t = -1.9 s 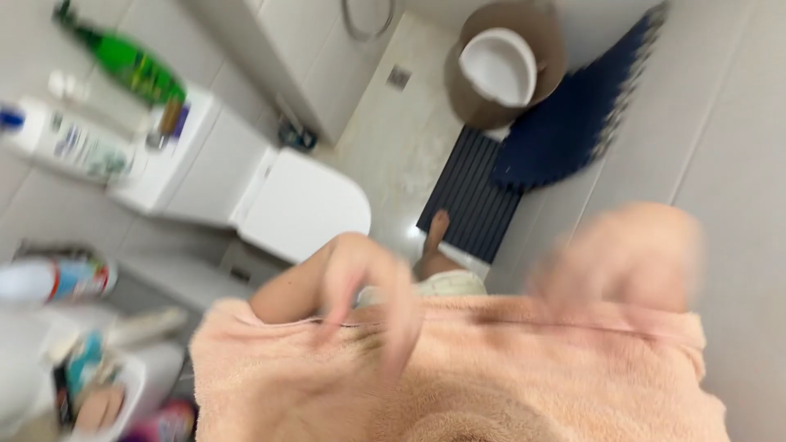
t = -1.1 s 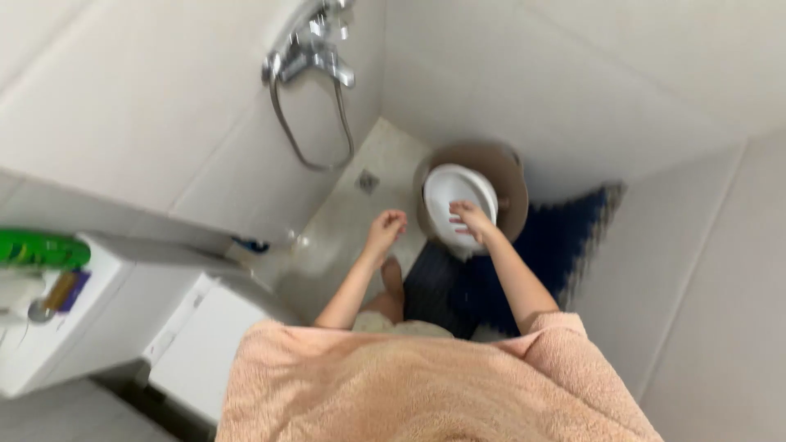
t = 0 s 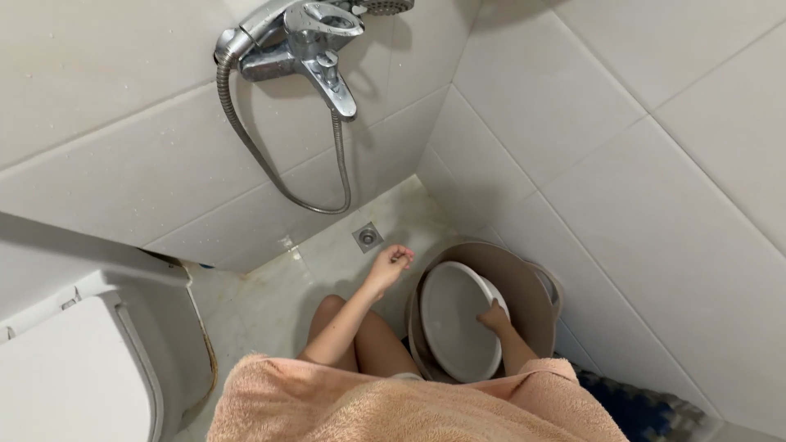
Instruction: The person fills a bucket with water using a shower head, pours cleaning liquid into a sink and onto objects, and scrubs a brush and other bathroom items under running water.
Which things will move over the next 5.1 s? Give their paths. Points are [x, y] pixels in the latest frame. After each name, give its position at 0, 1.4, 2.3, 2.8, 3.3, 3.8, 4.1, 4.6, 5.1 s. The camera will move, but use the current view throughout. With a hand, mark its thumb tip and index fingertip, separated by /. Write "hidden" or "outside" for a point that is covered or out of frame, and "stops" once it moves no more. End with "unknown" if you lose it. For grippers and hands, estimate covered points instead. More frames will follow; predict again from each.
white plastic basin: [462, 322] [338, 301] [94, 421] [92, 400] outside [43, 415] stops
chrome shower head: [375, 6] [375, 6] [375, 6] [166, 169] outside [14, 400] outside outside outside
chrome faucet lever: [327, 22] [327, 22] [327, 22] [327, 22] [327, 22] [327, 22] [276, 60] [291, 102] [230, 181]
left hand: [407, 257]/[411, 255] [273, 417]/[285, 405] outside outside outside outside outside outside outside
right hand: [475, 315]/[494, 293] [396, 263]/[396, 255] [281, 56]/[307, 62] unknown

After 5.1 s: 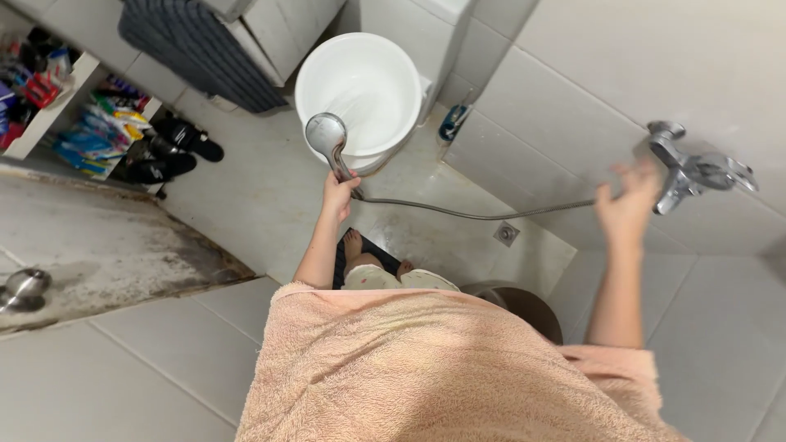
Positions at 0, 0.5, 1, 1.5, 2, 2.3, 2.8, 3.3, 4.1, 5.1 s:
chrome shower head: [325, 134] [308, 162] [314, 172] [313, 175] [310, 176] [309, 177] [348, 169] [335, 130] [397, 119] [406, 116]
left hand: [359, 180]/[351, 172] [346, 202]/[338, 195] [342, 214]/[336, 206] [340, 213]/[335, 204] [337, 214]/[331, 205] [337, 214]/[331, 206] [359, 212]/[350, 202] [364, 183]/[353, 176] [342, 190]/[340, 185] [295, 186]/[296, 184]
right hand: [607, 188]/[616, 173] [424, 200]/[422, 187] [382, 199]/[378, 188] [372, 194]/[369, 186] [368, 195]/[365, 187] [369, 189]/[367, 177] [362, 133]/[358, 129] [376, 140]/[373, 141] [393, 148]/[400, 149] [406, 148]/[410, 151]

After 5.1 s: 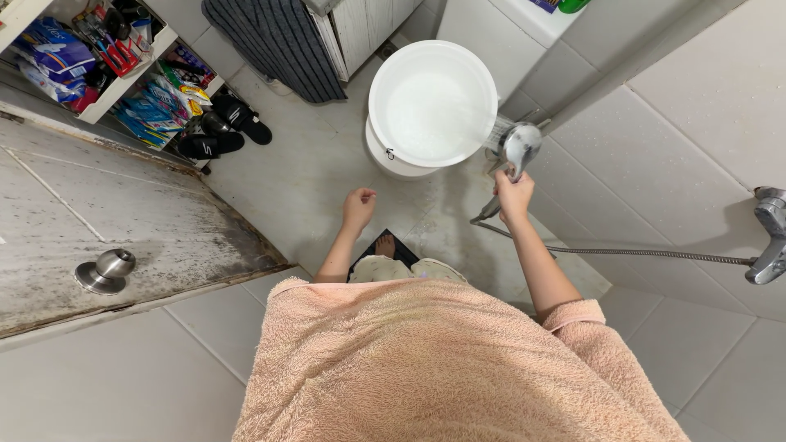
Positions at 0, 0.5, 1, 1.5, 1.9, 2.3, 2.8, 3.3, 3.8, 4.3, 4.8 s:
chrome shower head: [521, 144] [514, 143] [550, 137] [544, 135] [546, 135] [544, 137] [541, 134] [514, 144] [515, 152] [520, 156] [511, 156]
left hand: [373, 197]/[373, 194] [378, 193]/[380, 191] [379, 194]/[381, 191] [380, 193]/[381, 190] [380, 193]/[382, 190] [385, 189]/[386, 186] [385, 190]/[386, 187] [393, 191]/[396, 188] [396, 193]/[399, 191] [396, 201]/[399, 199] [398, 200]/[401, 198]
right hand: [499, 171]/[503, 174] [497, 171]/[500, 174] [518, 163]/[520, 162] [518, 163]/[521, 160] [519, 161]/[522, 165] [517, 164]/[521, 166] [513, 163]/[517, 165] [493, 174]/[497, 177] [489, 178]/[492, 182] stops

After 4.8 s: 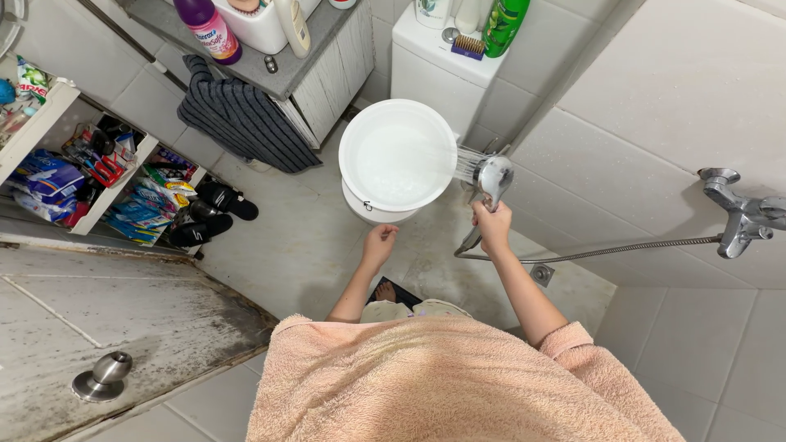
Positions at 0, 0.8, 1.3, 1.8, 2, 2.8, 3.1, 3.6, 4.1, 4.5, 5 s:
chrome shower head: [494, 177] [505, 180] [499, 178] [504, 176] [503, 176] [497, 174] [500, 175] [501, 179] [479, 181] [474, 180] [421, 182]
left hand: [393, 232]/[396, 230] [390, 225]/[388, 216] [386, 224]/[387, 219] [384, 225]/[386, 222] [384, 225]/[386, 223] [379, 225]/[382, 222] [378, 225]/[381, 222] [379, 222]/[368, 208] [465, 250]/[460, 220] [466, 242]/[460, 225] [437, 233]/[438, 231]
right hand: [475, 204]/[479, 207] [483, 205]/[486, 208] [478, 205]/[483, 208] [482, 203]/[487, 206] [481, 204]/[485, 207] [476, 201]/[481, 205] [478, 202]/[482, 204] [477, 205]/[482, 209] [459, 209]/[462, 213] [452, 212]/[457, 207] [421, 229]/[412, 219]

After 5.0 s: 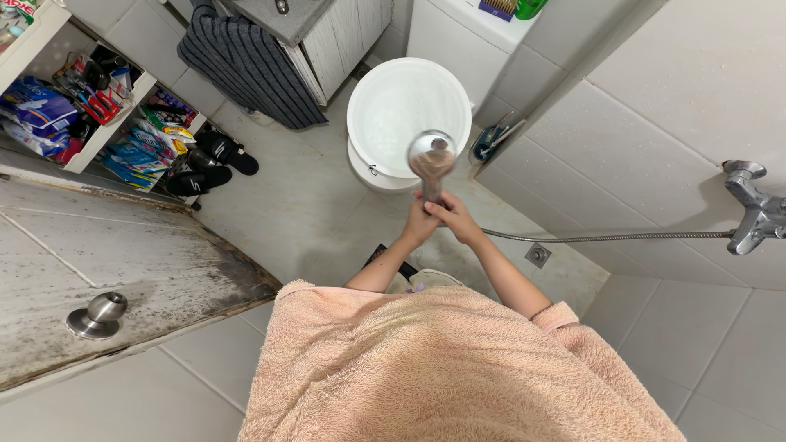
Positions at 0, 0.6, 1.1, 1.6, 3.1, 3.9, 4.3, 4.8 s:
chrome shower head: [431, 155] [368, 145] [366, 145] [396, 145] [452, 154] [688, 142] outside [766, 194]
left hand: [444, 209]/[445, 207] [404, 201]/[404, 207] [403, 197]/[403, 197] [418, 201]/[418, 206] [472, 208]/[467, 211] [684, 242]/[683, 226] [529, 227]/[529, 223] [449, 231]/[450, 229]
right hand: [428, 204]/[420, 193] [388, 217]/[390, 191] [406, 208]/[406, 182] [692, 181]/[723, 167] [763, 240]/outside [648, 253]/[654, 242] outside outside

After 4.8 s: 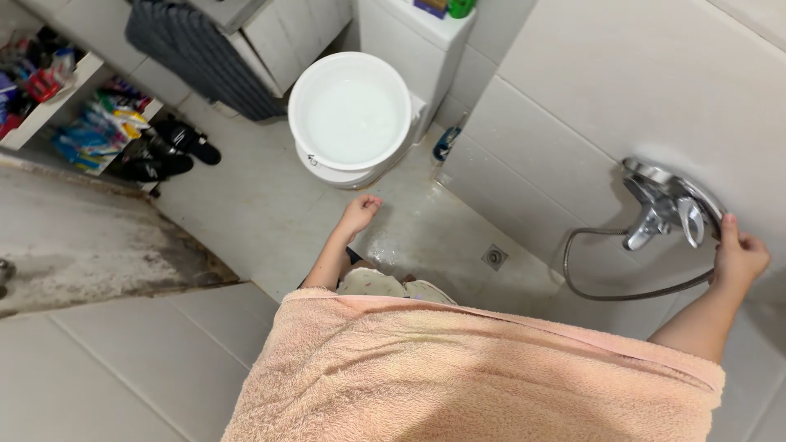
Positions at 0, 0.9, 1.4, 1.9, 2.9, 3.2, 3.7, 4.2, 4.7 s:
small black and silver shaver attachment: [205, 4] [205, 4] [205, 4] [239, 5] outside outside outside outside outside
left hand: [377, 204]/[380, 204] [244, 158]/[251, 156] [174, 120]/[183, 119] [170, 95]/[177, 95] [51, 16]/[43, 4] outside outside outside outside
right hand: [728, 216]/[725, 227] [339, 106]/[337, 95] [226, 37]/[225, 26] [239, 22]/[245, 1] [58, 12]/outside outside outside outside outside

